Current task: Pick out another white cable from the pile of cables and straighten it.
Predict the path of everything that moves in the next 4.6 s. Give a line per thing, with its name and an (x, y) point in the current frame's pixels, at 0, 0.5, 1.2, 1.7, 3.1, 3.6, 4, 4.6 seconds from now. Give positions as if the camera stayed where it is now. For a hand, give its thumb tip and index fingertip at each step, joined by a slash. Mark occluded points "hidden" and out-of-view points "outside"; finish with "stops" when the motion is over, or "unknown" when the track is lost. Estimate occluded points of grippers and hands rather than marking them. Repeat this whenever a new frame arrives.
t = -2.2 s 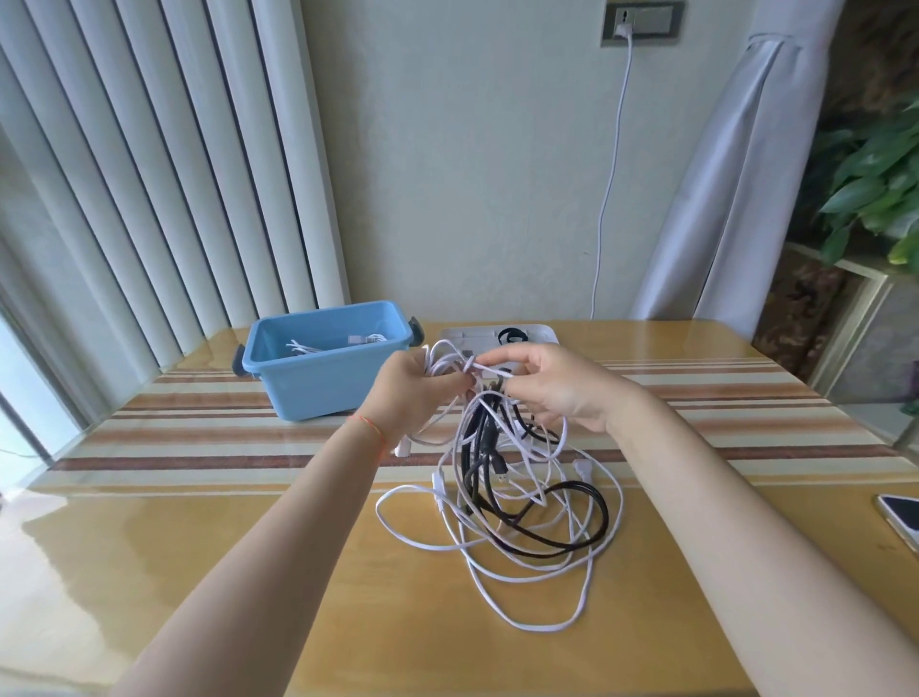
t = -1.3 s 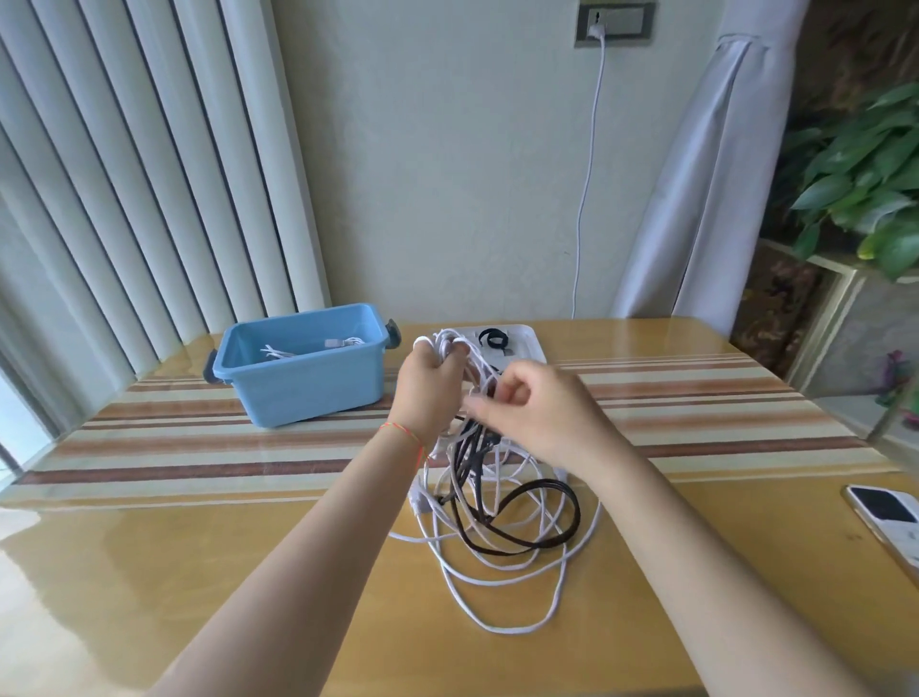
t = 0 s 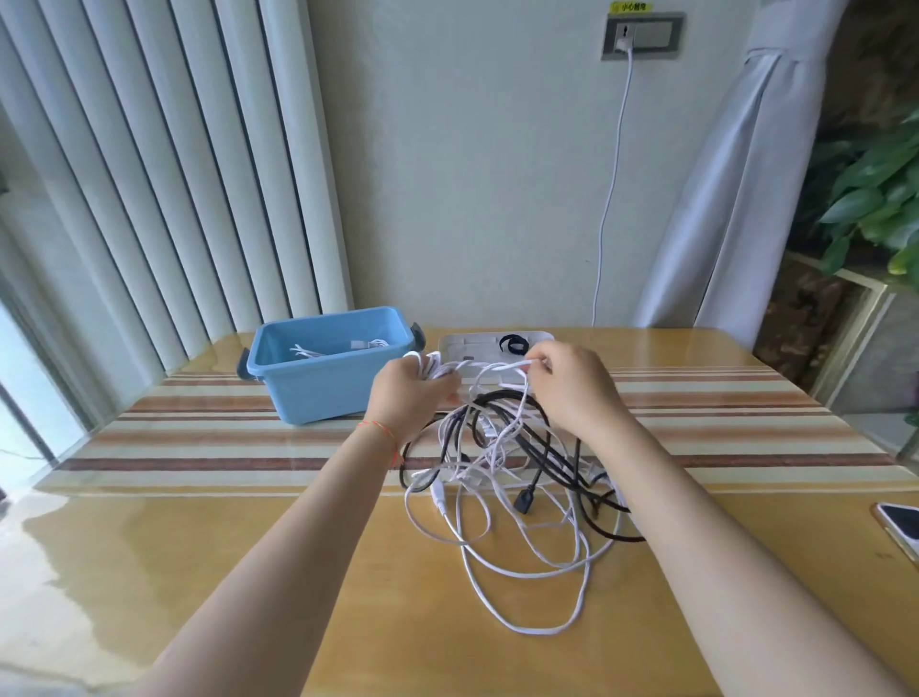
white cable with plug: (467, 374) (465, 385) (486, 376) (467, 364) (394, 358) (427, 401) (429, 419) (401, 423)
black cable: (524, 453) (536, 473) (550, 482) (490, 405) (456, 396) (503, 460) (508, 493) (489, 508)
white cable with inline switch: (510, 539) (513, 544) (508, 542) (516, 531) (521, 529) (508, 530) (515, 530) (490, 503)
left hand: (451, 373)/(430, 391) (484, 365)/(470, 383) (503, 380)/(472, 385) (477, 334)/(464, 346) (359, 356)/(359, 373) (443, 383)/(402, 397) (445, 401)/(424, 429) (428, 438)/(401, 435)
right hand: (539, 356)/(526, 365) (487, 378)/(490, 371) (523, 367)/(522, 351) (499, 381)/(500, 348) (566, 307)/(564, 321) (515, 350)/(522, 347) (541, 376)/(538, 388) (537, 300)/(514, 300)

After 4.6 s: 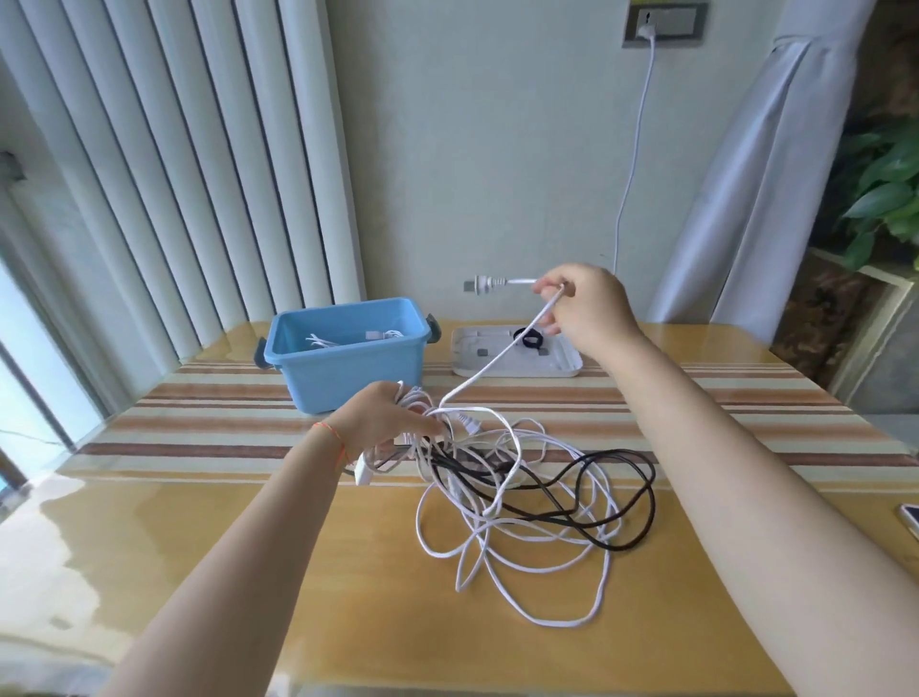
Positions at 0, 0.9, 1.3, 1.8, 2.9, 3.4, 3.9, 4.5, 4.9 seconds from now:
white cable with plug: (419, 414) (388, 458) (406, 460) (402, 450) (421, 438) (429, 442) (420, 444) (416, 427) (413, 413)
black cable: (553, 496) (553, 496) (553, 496) (553, 496) (553, 496) (553, 496) (553, 496) (502, 485) (494, 486)
white cable with inline switch: (510, 496) (492, 530) (491, 540) (482, 546) (497, 543) stops
left hand: (446, 430)/(419, 427) (417, 444)/(389, 456) (417, 481)/(391, 479) (413, 432)/(397, 450) (428, 423)/(433, 454) (437, 423)/(451, 454) (432, 425)/(437, 445) (432, 421)/(410, 433) (430, 416)/(394, 435)
right hand: (559, 293)/(535, 292) (445, 440)/(467, 468) (445, 469)/(460, 491) (428, 491)/(445, 491) (543, 383)/(535, 370) (507, 365)/(499, 377) (449, 420)/(443, 425) (456, 413)/(460, 423) (475, 398)/(471, 408)

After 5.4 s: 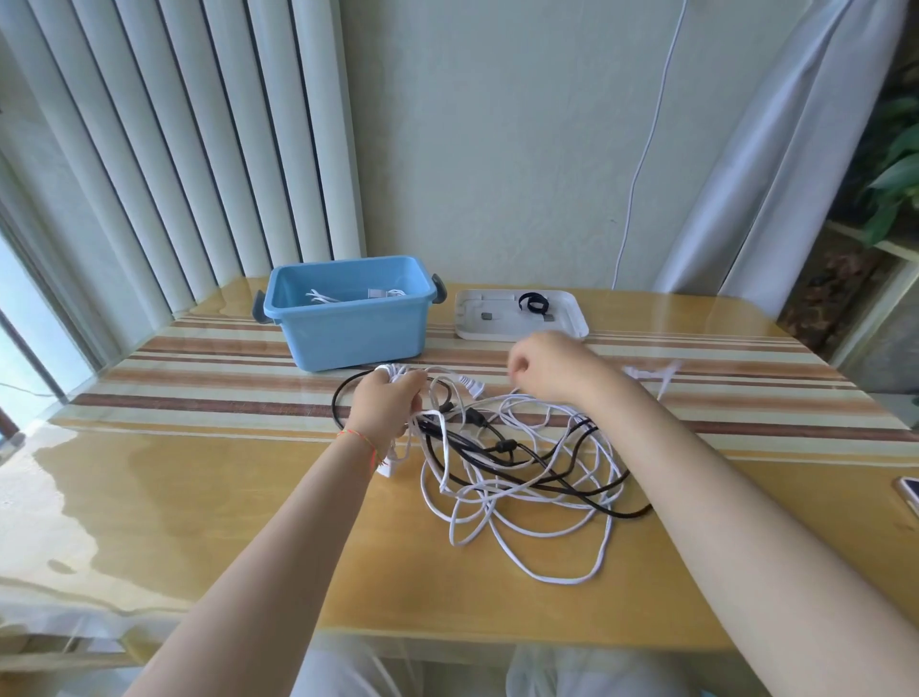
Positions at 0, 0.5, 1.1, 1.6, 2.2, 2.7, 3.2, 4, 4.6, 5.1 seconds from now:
white cable with plug: (416, 395) (406, 410) (398, 414) (393, 414) (385, 414) (376, 398) (396, 368) (423, 357) (409, 378) (424, 371)
white cable with inline switch: (514, 500) (507, 511) (495, 497) (495, 509) (496, 499) stops
left hand: (421, 375)/(412, 390) (398, 375)/(397, 391) (395, 390)/(392, 412) (393, 367)/(406, 396) (390, 363)/(402, 407) (372, 336)/(373, 382) (399, 342)/(400, 370) (450, 356)/(427, 371) (414, 356)/(425, 371) (450, 381)/(421, 409)
right hand: (523, 378)/(516, 382) (473, 471)/(488, 472) (490, 342)/(488, 352) (451, 433)/(458, 437) (419, 376)/(396, 376) (394, 389)/(387, 394) (483, 314)/(489, 322) (445, 307)/(451, 333) (465, 350)/(478, 341) (468, 311)/(461, 316)

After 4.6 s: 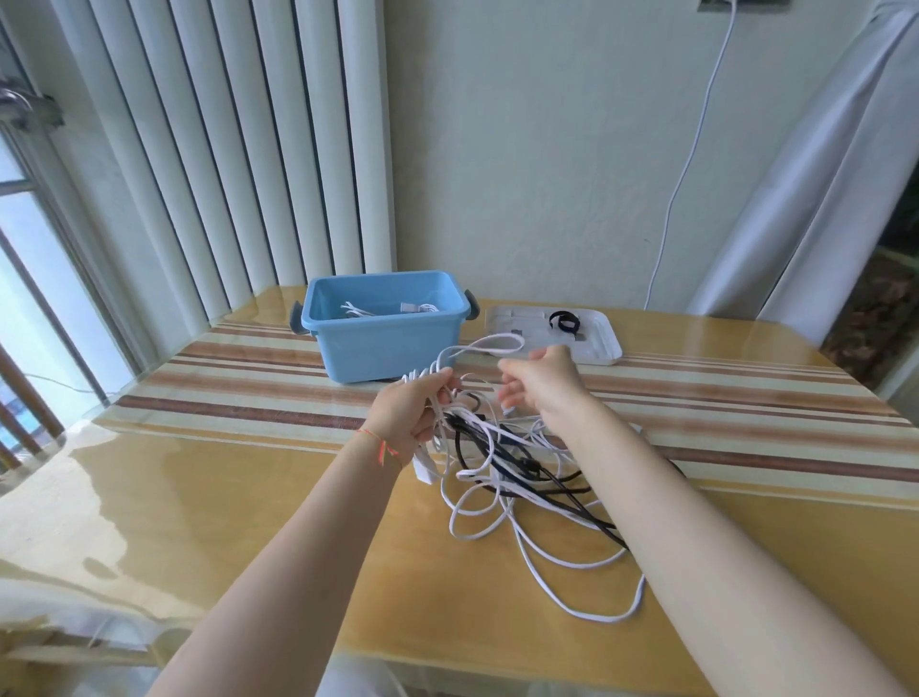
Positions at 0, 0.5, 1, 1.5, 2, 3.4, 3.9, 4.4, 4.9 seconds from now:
white cable with plug: (442, 395) (459, 389) (447, 403) (459, 398) (454, 403) (460, 399) (464, 398) (478, 401) (458, 406)
left hand: (448, 373)/(459, 390) (484, 401)/(454, 428) (451, 377)/(463, 386) (483, 379)/(460, 413) (468, 395)/(461, 411) (468, 394)/(452, 410) (481, 390)/(460, 410) (501, 396)/(476, 415) (459, 359)/(428, 402)
right hand: (500, 370)/(513, 361) (505, 331)/(498, 335) (468, 416)/(460, 419) (481, 403)/(473, 409) (488, 403)/(491, 420) (479, 382)/(482, 390) (509, 361)/(504, 365) (511, 391)/(519, 402) (609, 394)/(603, 408)

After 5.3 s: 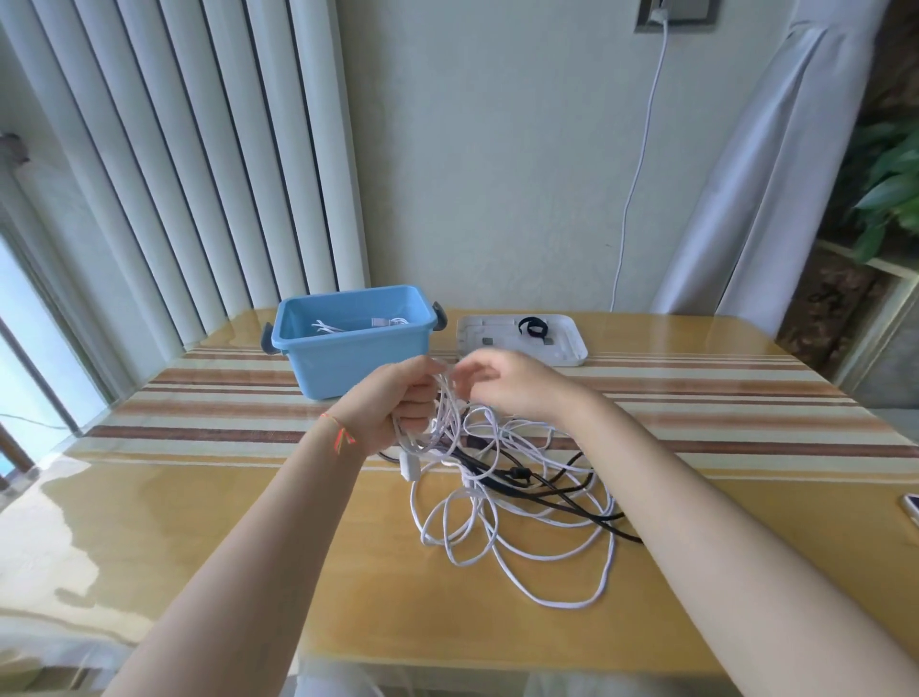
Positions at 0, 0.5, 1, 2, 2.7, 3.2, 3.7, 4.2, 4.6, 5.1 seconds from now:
white cable with plug: (438, 417) (418, 416) (377, 376) (445, 388) (471, 369) (489, 372) (492, 399) (499, 416) (515, 418) (442, 378)
black cable: (528, 481) (528, 481) (537, 431) (540, 475) stops
white cable with inline switch: (510, 525) (510, 525) (527, 502) (533, 523) stops
left hand: (439, 361)/(403, 375) (416, 361)/(407, 391) (359, 355)/(332, 367) (426, 416)/(422, 423) (469, 313)/(435, 341) (466, 325)/(465, 360) (490, 331)/(472, 379) (482, 352)/(469, 380) (497, 342)/(490, 374) (395, 348)/(394, 374)
right hand: (468, 399)/(450, 391) (441, 406)/(429, 391) (513, 368)/(519, 373) (636, 283)/(622, 268) (492, 329)/(488, 330) (505, 347)/(507, 370) (495, 377)/(492, 383) (479, 353)/(470, 378) (491, 337)/(490, 382) (550, 385)/(554, 383)

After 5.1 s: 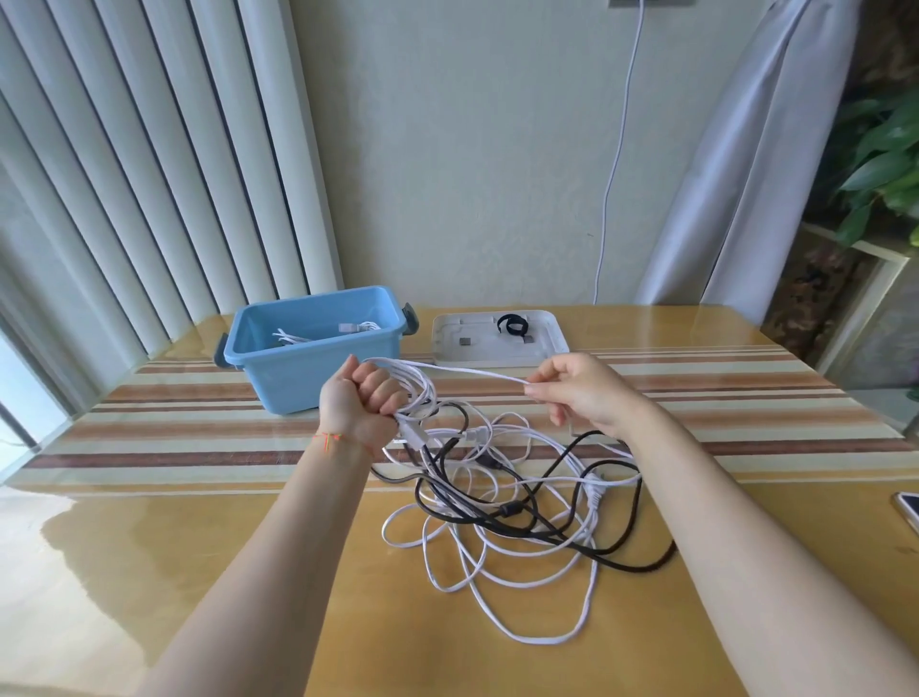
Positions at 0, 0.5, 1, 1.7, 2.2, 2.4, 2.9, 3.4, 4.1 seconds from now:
white cable with plug: (409, 391) (455, 411) (423, 383) (411, 388) (422, 438) (408, 394) (408, 386) (373, 369) (446, 390)
left hand: (357, 360)/(353, 391) (461, 362)/(465, 390) (391, 334)/(363, 380) (426, 327)/(432, 367) (443, 395)/(401, 421) (393, 350)/(360, 377) (426, 353)/(408, 383) (316, 340)/(319, 374) (458, 362)/(440, 407)
right hand: (526, 394)/(531, 391) (455, 393)/(454, 404) (508, 367)/(518, 370) (429, 433)/(420, 434) (427, 409)/(450, 406) (448, 448)/(455, 448) (477, 287)/(472, 297) (488, 422)/(489, 419) (434, 404)/(459, 404)

